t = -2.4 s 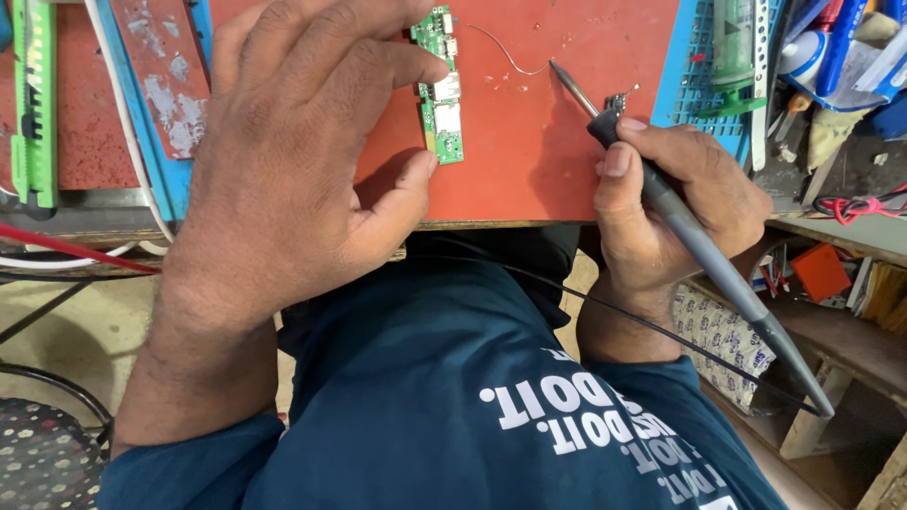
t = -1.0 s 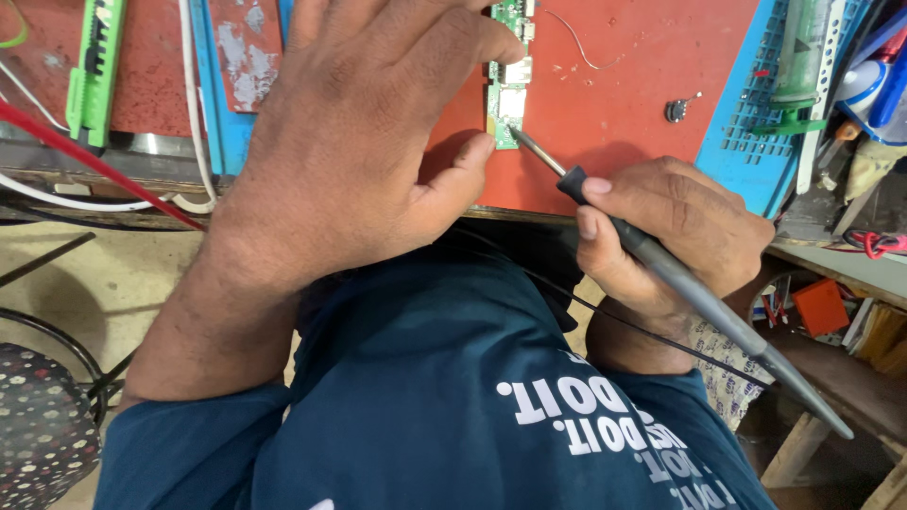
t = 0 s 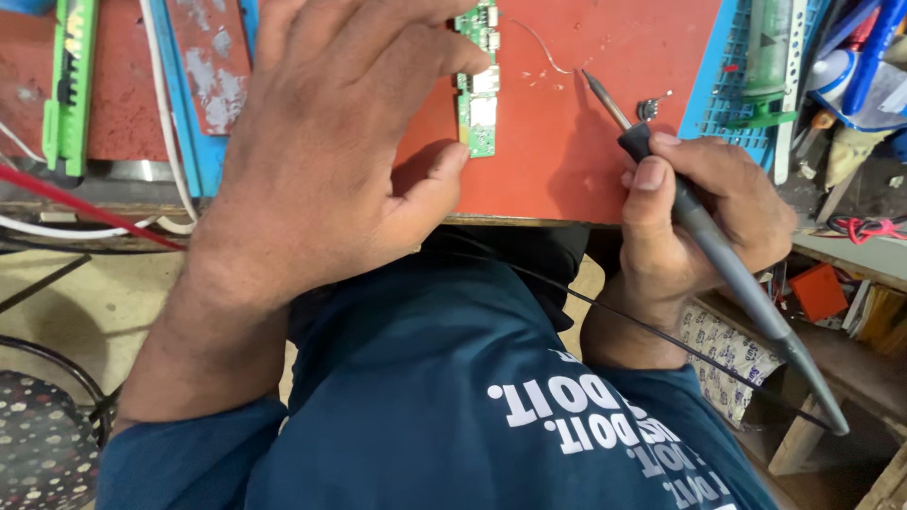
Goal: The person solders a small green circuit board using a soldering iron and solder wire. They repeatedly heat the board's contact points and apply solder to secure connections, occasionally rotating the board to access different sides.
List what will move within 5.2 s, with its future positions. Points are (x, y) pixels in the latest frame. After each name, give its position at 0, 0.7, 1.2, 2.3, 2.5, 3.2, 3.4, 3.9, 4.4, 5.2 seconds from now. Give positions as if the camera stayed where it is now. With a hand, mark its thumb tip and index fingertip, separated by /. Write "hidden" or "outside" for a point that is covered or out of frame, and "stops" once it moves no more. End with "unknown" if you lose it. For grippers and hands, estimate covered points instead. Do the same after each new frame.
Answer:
grey soldering iron: (711, 246) (708, 241) (668, 288) (657, 271) (662, 275) (659, 268) (657, 267) (667, 248) (690, 252) (648, 278)
right hand: (646, 156)/(665, 146) (642, 146)/(661, 137) (573, 219)/(595, 205) (565, 196)/(584, 180) (568, 200)/(586, 183) (562, 193)/(582, 177) (558, 190)/(578, 174) (565, 181)/(589, 165) (642, 159)/(652, 154) (572, 202)/(593, 187)

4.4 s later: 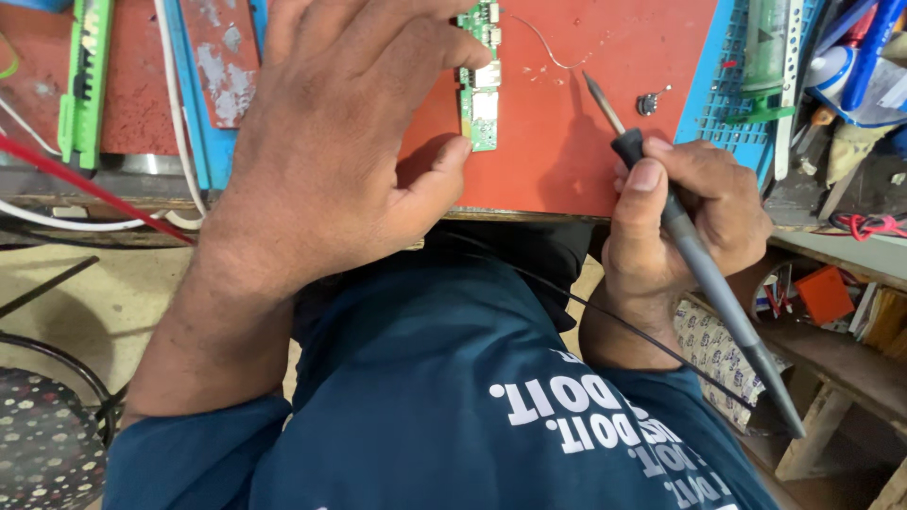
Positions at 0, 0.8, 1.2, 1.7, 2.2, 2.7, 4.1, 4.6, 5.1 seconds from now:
grey soldering iron: (692, 251) (651, 276) (640, 268) (641, 268) (653, 270) (652, 269) (737, 209) (691, 144) (623, 277)
small green circuit board: (482, 75) (478, 79) (475, 79) (475, 81) (476, 81) (478, 82) (485, 52) (480, 35) (464, 28)
small round black component: (646, 103) (646, 103) (646, 103) (646, 103) (646, 103) (646, 103) (646, 103) (650, 87) (516, 261)
left hand: (438, 145)/(454, 69) (437, 150)/(452, 74) (440, 150)/(451, 74) (440, 150)/(451, 74) (440, 150)/(452, 74) (442, 148)/(453, 77) (443, 132)/(454, 23) (443, 122)/outside (501, 269)/(519, 239)
right hand: (644, 159)/(654, 154) (575, 201)/(596, 186) (556, 196)/(575, 180) (557, 196)/(575, 180) (570, 199)/(585, 182) (565, 195)/(582, 179) (692, 121)/(730, 114) (652, 85)/(711, 62) (518, 272)/(633, 256)

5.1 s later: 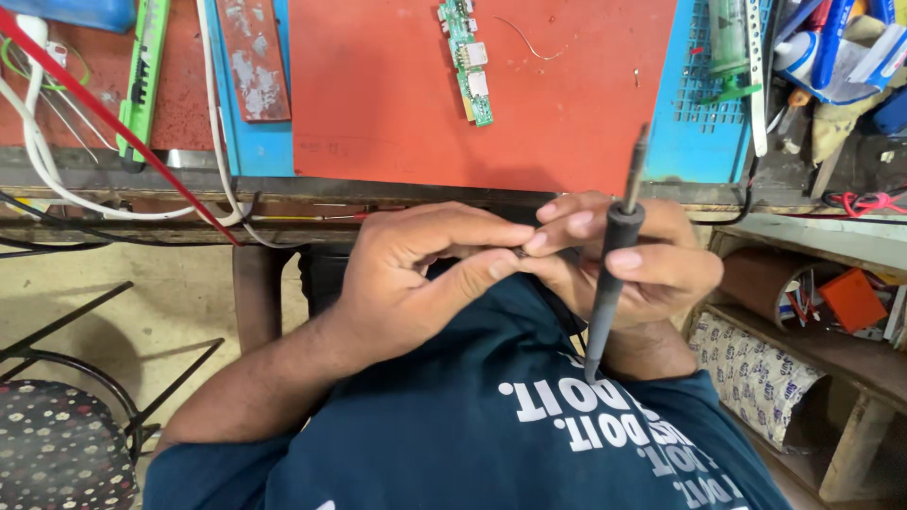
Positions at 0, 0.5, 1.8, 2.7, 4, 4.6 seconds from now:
grey soldering iron: (616, 259) (612, 235) (629, 234) (664, 219) (647, 210) (631, 211)
small green circuit board: (466, 55) (466, 55) (466, 55) (466, 55) (524, 140) (520, 148)
small round black component: (520, 251) (506, 215) (535, 227) (571, 195) (541, 183) (538, 188)
left hand: (507, 258)/(523, 231) (505, 232)/(476, 168) (516, 231)/(470, 150) (470, 144)/outside (528, 204)/(536, 126) (519, 193)/(533, 137)
right hand: (524, 264)/(621, 237) (541, 223)/(621, 191) (545, 241)/(642, 199) (593, 203)/(683, 184) (560, 187)/(645, 132) (557, 188)/(646, 148)

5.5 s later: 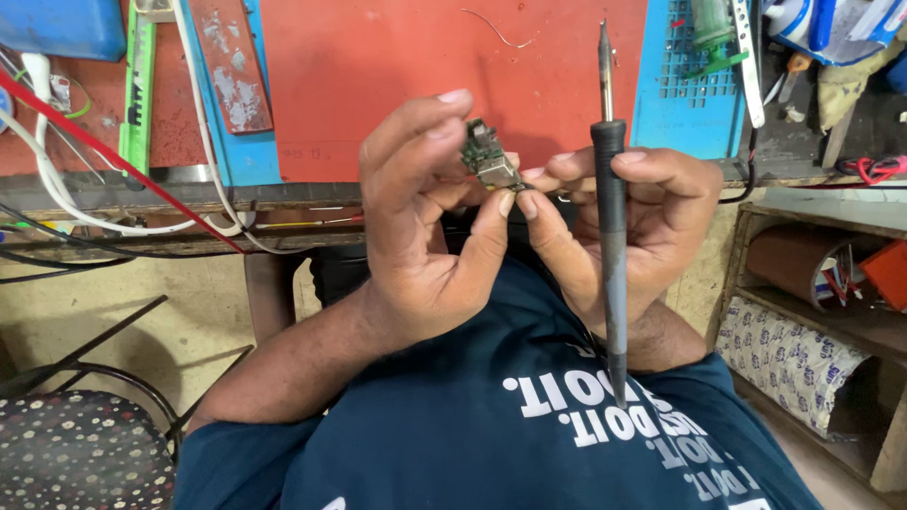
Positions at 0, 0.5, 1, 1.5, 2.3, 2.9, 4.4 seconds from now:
grey soldering iron: (611, 215) (620, 213) (615, 205) (627, 199) (616, 220) (599, 214) (613, 192)
small green circuit board: (489, 156) (491, 198) (487, 196) (520, 177) (475, 224) (492, 214) (502, 174)
small round black component: (519, 187) (538, 206) (537, 199) hidden hidden hidden hidden
left hand: (505, 191)/(458, 127) (519, 226)/(512, 181) (520, 215)/(517, 190) (490, 187)/(487, 179) (494, 230)/(502, 211) (462, 175)/(463, 165) (455, 149)/(454, 157)
right hand: (534, 206)/(621, 157) (544, 225)/(620, 147) (547, 215)/(622, 142) (539, 209)/(645, 139) (535, 237)/(629, 165) (518, 224)/(608, 155) (526, 194)/(640, 140)

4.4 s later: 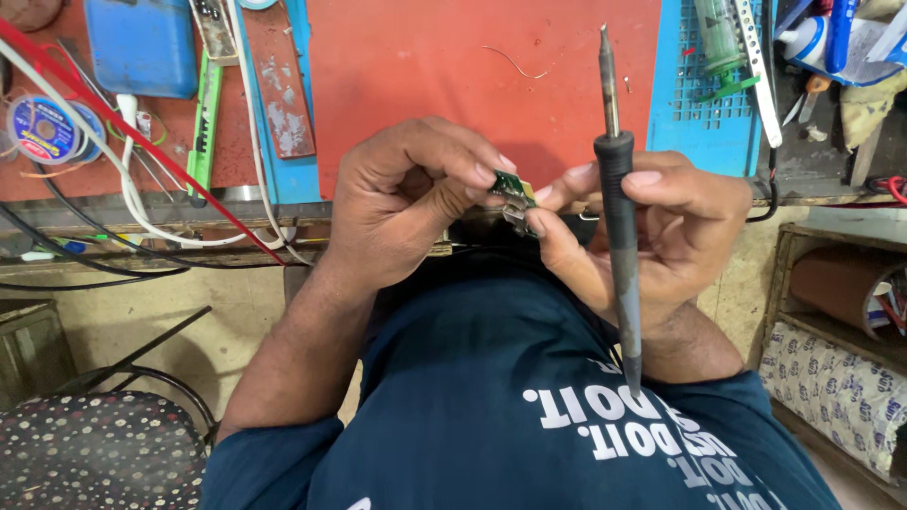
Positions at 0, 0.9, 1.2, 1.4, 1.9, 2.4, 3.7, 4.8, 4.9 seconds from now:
grey soldering iron: (621, 220) (642, 212) (641, 203) (632, 205) (601, 246) (613, 221) (609, 207) stops
small green circuit board: (516, 203) (535, 206) (535, 200) (528, 194) (510, 208) (520, 206) (550, 194) stops
small round black component: hidden (478, 194) (489, 178) (497, 174) hidden hidden hidden hidden hidden
left hand: (475, 180)/(474, 187) (463, 194)/(456, 193) (470, 189)/(475, 172) (476, 189)/(480, 175) (475, 191)/(455, 125) (488, 193)/(460, 119) (507, 199)/(506, 182) (514, 197)/(514, 161) (516, 196)/(515, 163)
right hand: (541, 220)/(643, 173) (564, 209)/(658, 155) (562, 201)/(655, 142) (556, 203)/(648, 149) (534, 241)/(607, 216) (546, 222)/(628, 176) (538, 202)/(616, 145) (543, 198)/(627, 142) (544, 199)/(627, 142)

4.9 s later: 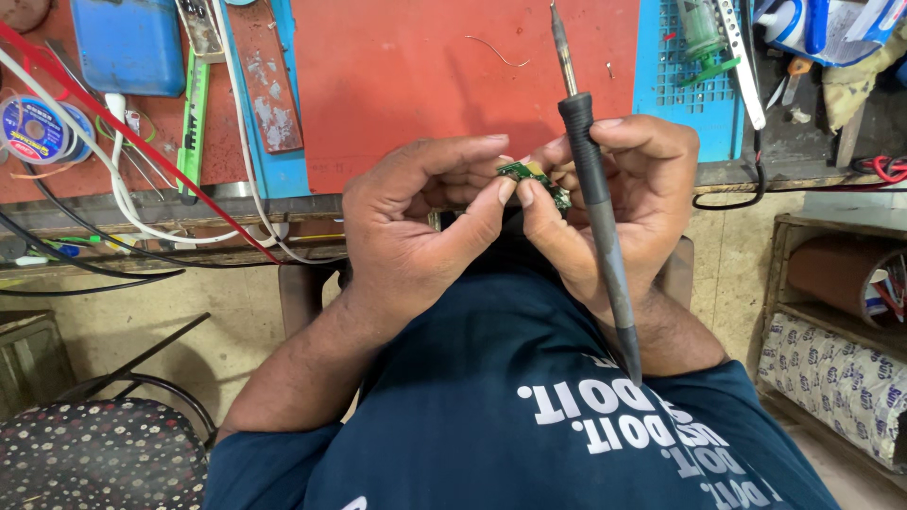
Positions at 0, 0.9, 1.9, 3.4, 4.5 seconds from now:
grey soldering iron: (597, 195) (601, 196) (579, 174) (631, 201) (597, 155)
small green circuit board: (537, 183) (504, 165) (526, 168) (478, 103) (523, 113)
left hand: (498, 186)/(496, 153) (469, 161)/(457, 124) (495, 171)/(477, 117) (465, 76)/(468, 97) (509, 114)/(509, 70)
right hand: (527, 189)/(606, 128) (530, 192)/(607, 132) (506, 173)/(581, 105) (619, 178)/(639, 143) (526, 148)/(600, 96)

